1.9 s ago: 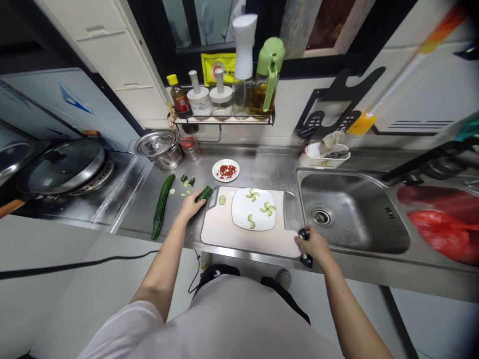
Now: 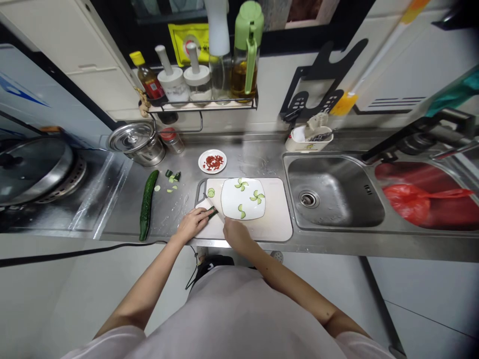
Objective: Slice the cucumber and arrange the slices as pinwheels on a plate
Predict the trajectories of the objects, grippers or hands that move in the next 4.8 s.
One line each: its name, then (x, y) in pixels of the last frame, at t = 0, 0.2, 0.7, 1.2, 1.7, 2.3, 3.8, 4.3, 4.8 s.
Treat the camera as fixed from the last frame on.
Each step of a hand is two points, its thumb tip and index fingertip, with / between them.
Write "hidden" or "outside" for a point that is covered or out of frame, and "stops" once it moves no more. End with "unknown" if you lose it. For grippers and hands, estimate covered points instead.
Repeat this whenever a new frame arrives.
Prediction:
black-handled cleaver: (220, 213) (220, 213) (218, 212) (219, 216) (221, 218) (225, 219) (221, 224) stops
shorter cut cucumber: (198, 221) (198, 221) (198, 220) (197, 221) (198, 220) (189, 220) (171, 200) stops
left hand: (207, 218)/(214, 210) (207, 217)/(214, 211) (206, 217)/(214, 211) (206, 217)/(214, 210) (206, 216)/(214, 210) (198, 218)/(204, 207) (206, 209)/(206, 204) stops
right hand: (226, 225)/(225, 224) (228, 226)/(226, 225) (229, 227)/(225, 227) (230, 228)/(226, 228) (231, 229)/(227, 230) (234, 230)/(232, 231) (235, 233)/(232, 233) stops

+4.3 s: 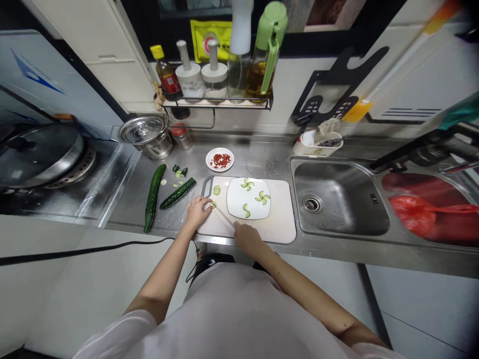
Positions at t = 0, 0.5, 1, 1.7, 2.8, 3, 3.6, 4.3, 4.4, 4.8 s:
black-handled cleaver: (228, 220) (228, 220) (229, 222) (238, 229) (286, 204) stops
thin cucumber slice: (213, 204) (214, 205) (214, 206) (215, 206) (215, 205) (215, 205) (240, 200) (247, 205) (248, 206) (253, 204)
left hand: (211, 206)/(212, 201) (212, 206)/(212, 201) (211, 206)/(212, 201) (211, 206)/(212, 202) (215, 206)/(211, 203) (214, 207)/(214, 204) (237, 202)/(231, 194) (238, 197)/(241, 197) (242, 201)/(241, 195) (247, 203)/(243, 200)
right hand: (240, 232)/(236, 230) (240, 233)/(234, 230) (243, 236)/(237, 232) (249, 244)/(246, 244) (285, 206)/(292, 207) (287, 207)/(294, 205) (237, 198)/(238, 201) (241, 203)/(244, 205) (243, 205)/(245, 206) (245, 204)/(249, 206)

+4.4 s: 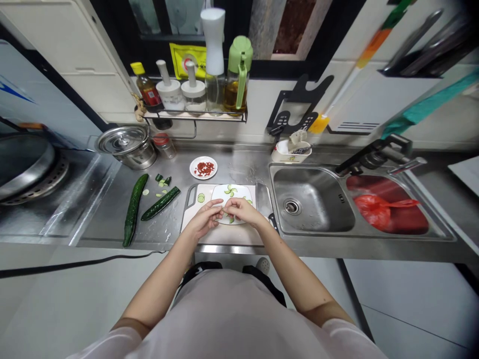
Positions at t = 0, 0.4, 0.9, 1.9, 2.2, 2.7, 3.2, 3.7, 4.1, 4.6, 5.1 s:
thin cucumber slice: (222, 208) (227, 208) (230, 212) (231, 214) stops
left hand: (223, 206)/(223, 200) (227, 208)/(225, 205) (229, 211)/(225, 209) (226, 214)/(228, 215) (226, 214)/(228, 215) (227, 215)/(229, 215) (230, 214)/(230, 215) (229, 214)/(230, 214) (227, 213)/(228, 212) (220, 206)/(221, 205) unknown
right hand: (224, 210)/(226, 211) (226, 208)/(230, 211) (229, 211)/(234, 212) (234, 214)/(234, 213) (234, 213)/(234, 213) (236, 211)/(233, 212) (238, 214)/(237, 217) (239, 213)/(238, 216) (236, 217)/(233, 216) (241, 211)/(238, 208) (267, 207)/(264, 206)

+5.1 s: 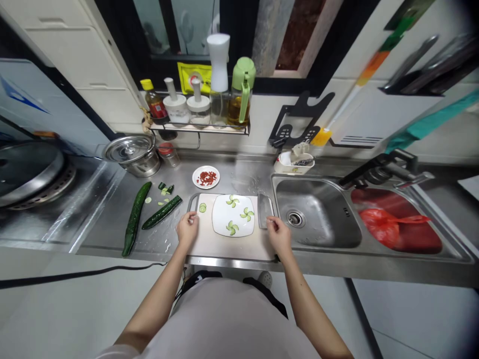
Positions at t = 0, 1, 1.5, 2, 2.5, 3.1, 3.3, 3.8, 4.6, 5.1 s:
round cucumber slice: (202, 208) (202, 209) (223, 206) (223, 206) (224, 206) (219, 210) stops
right hand: (268, 220)/(265, 219) (269, 225)/(266, 224) (237, 209)/(235, 206) (227, 205)/(224, 207) (226, 209)/(223, 208) (223, 211)/(222, 213) stops

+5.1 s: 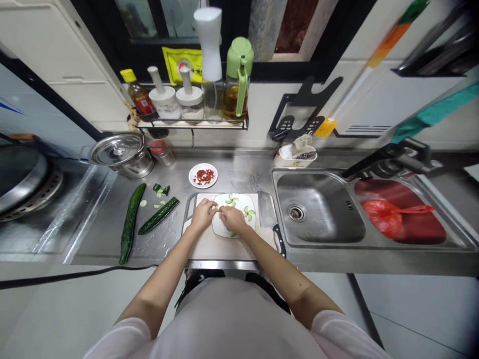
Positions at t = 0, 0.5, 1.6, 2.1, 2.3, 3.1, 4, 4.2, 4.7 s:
left hand: (216, 209)/(217, 205) (216, 209)/(217, 205) (216, 209)/(217, 205) (216, 208)/(217, 204) (212, 205)/(213, 203) (206, 208)/(208, 205) (214, 210)/(217, 207) (214, 210)/(217, 207) (202, 205)/(204, 200)

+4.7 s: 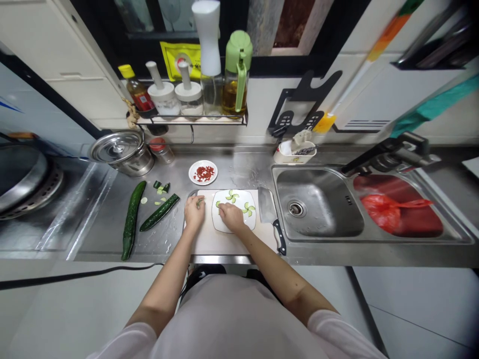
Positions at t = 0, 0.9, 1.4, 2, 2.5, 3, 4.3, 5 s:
round cucumber slice: (200, 203) (212, 203) (221, 206) (222, 203) (219, 207) stops
left hand: (203, 201)/(204, 197) (214, 206)/(212, 201) (217, 200)/(224, 201) (222, 206)/(217, 194) (221, 207)/(218, 197) (219, 208)/(216, 200) (216, 207)/(216, 205) (214, 208)/(217, 204)
right hand: (222, 209)/(219, 207) (228, 204)/(227, 201) (226, 204)/(225, 204) (225, 209)/(227, 211) (220, 208)/(223, 211) (219, 209)/(221, 210) (220, 204)/(220, 204) (221, 204)/(221, 204)

